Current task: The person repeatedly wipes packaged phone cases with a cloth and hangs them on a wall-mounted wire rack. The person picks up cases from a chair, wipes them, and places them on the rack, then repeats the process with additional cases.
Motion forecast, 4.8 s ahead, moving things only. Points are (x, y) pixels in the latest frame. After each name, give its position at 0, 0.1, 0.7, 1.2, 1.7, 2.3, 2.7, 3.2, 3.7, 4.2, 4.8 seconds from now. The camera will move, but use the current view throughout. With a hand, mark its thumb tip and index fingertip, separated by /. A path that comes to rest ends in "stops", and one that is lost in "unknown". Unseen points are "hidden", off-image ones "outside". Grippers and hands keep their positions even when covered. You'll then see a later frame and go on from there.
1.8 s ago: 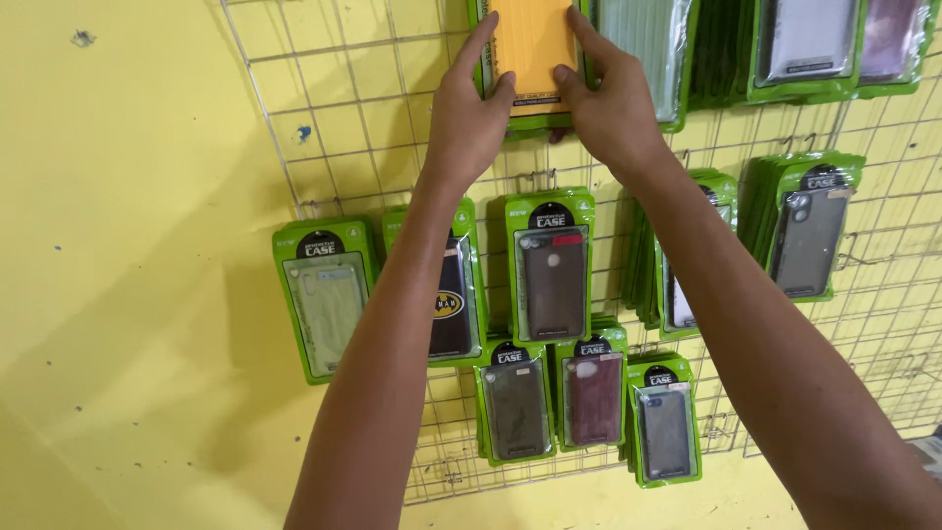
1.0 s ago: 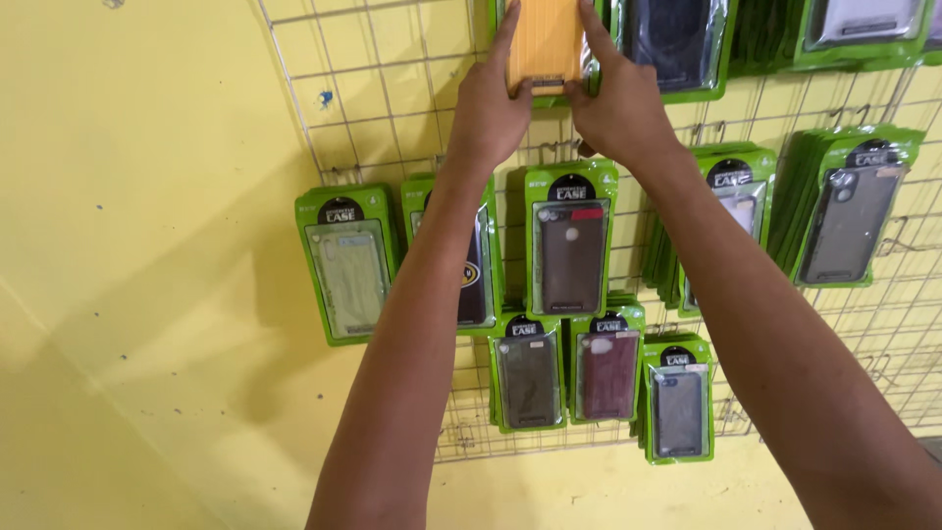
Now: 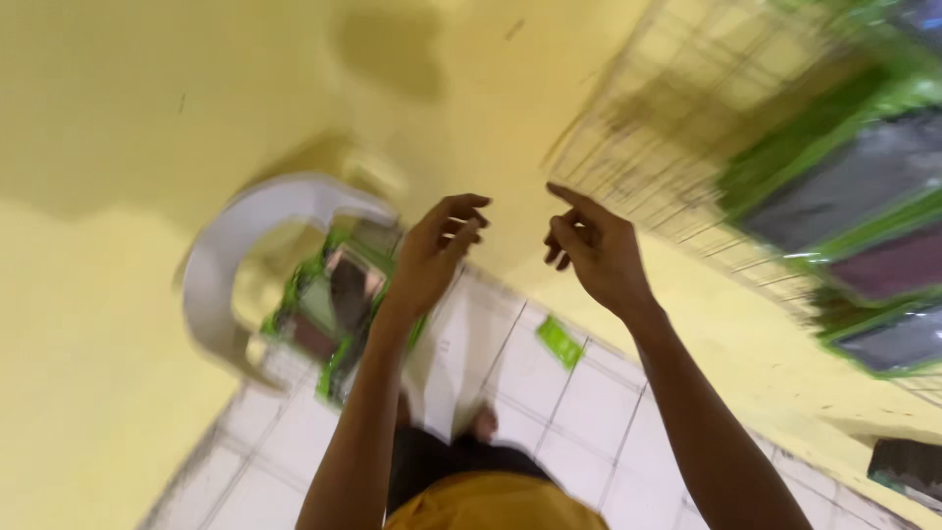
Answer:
pale green phone case in green package: (318, 296) (318, 296) (318, 296) (305, 314) (302, 310) (370, 357) (383, 380) (388, 409) (431, 470) (430, 466) (399, 426)
brown cloth: (349, 291) (349, 291) (350, 299) (358, 303) (377, 302) (400, 343) (400, 385) (491, 471) (466, 529) (494, 522) (393, 460)
left hand: (478, 225)/(488, 204) (417, 272)/(421, 256) (358, 358)/(341, 346) (364, 316)/(312, 332) (350, 311)/(291, 340) (396, 374)/(392, 355) (393, 363)/(432, 335) (355, 342)/(369, 312) (382, 385)/(429, 357) (398, 381)/(440, 356) (372, 356)/(403, 329)
right hand: (561, 226)/(558, 189) (501, 267)/(496, 245) (374, 348)/(363, 309) (448, 316)/(446, 306) (477, 310)/(461, 297) (429, 374)/(433, 343) (402, 395)/(393, 335) (519, 371)/(503, 357) (480, 424)/(469, 383) (511, 381)/(506, 346) (399, 411)/(370, 379)

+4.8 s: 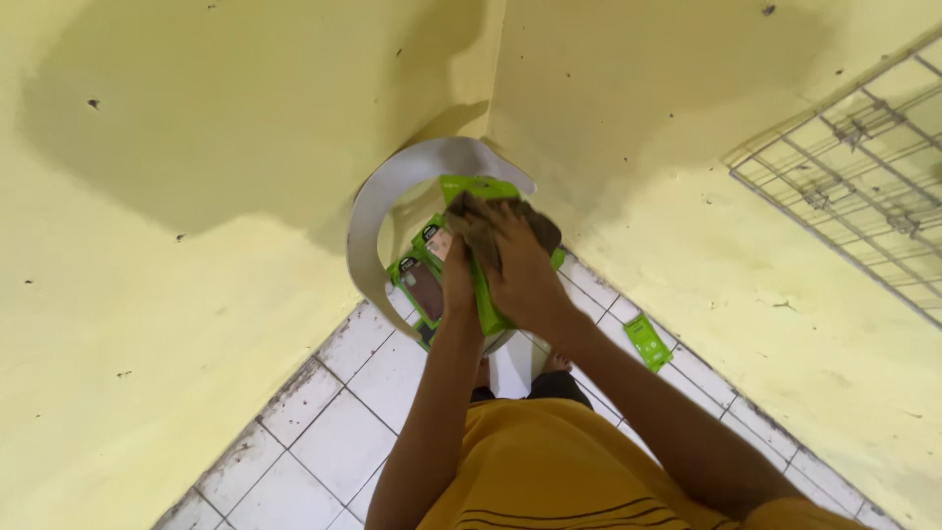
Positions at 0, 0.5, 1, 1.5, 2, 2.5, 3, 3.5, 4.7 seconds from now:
pale green phone case in green package: (489, 250) (466, 223) (435, 287) (442, 317) (518, 275) (939, 246) hidden hidden hidden
brown cloth: (500, 233) (479, 254) (510, 264) (468, 217) (447, 249) hidden hidden hidden hidden
left hand: (455, 224)/(486, 207) (420, 203)/(463, 189) (407, 298)/(407, 289) (416, 320)/(417, 316) (498, 264)/(502, 261) (940, 195)/outside unknown
right hand: (484, 253)/(463, 214) (490, 291)/(480, 250) (510, 289)/(523, 274) (480, 267)/(485, 238) (565, 295)/(560, 292) (862, 340)/(899, 288) unknown

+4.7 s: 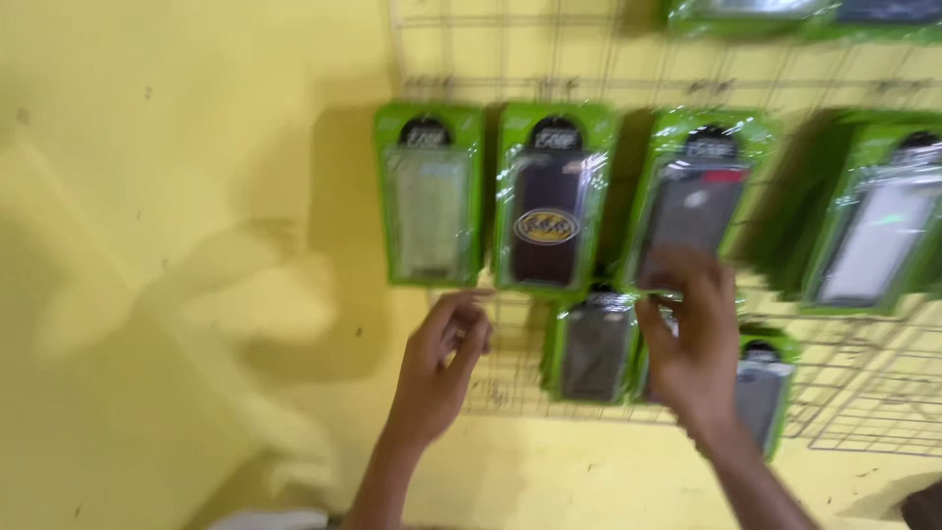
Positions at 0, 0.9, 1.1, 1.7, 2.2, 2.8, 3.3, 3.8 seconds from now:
left hand: (487, 330)/(491, 299) outside outside outside outside outside outside outside
right hand: (640, 302)/(652, 260) outside outside outside outside (441, 524)/(432, 497) outside outside

